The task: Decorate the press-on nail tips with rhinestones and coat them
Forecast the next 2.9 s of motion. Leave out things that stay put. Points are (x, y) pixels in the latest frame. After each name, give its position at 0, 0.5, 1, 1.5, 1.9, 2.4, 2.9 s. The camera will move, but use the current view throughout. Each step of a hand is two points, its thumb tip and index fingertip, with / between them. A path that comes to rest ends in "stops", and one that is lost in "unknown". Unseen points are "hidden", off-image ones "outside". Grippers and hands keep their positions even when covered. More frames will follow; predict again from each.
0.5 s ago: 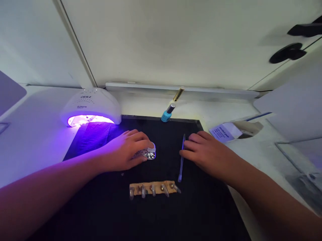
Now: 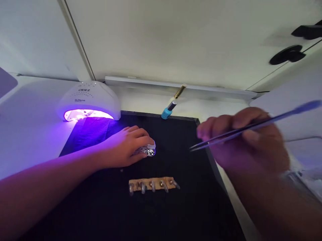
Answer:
long metal tweezers: (254, 126) (185, 140) (181, 148) (186, 153) (184, 151) (182, 152) (185, 150)
left hand: (145, 154)/(153, 146) (144, 155)/(152, 148) (143, 151)/(150, 147) (142, 154)/(147, 155) (145, 154)/(150, 147) stops
right hand: (243, 127)/(214, 132) (175, 146)/(167, 146) (167, 150)/(163, 153) (168, 152)/(165, 156) (165, 149)/(164, 154) (162, 152)/(160, 155) (162, 152)/(160, 155)

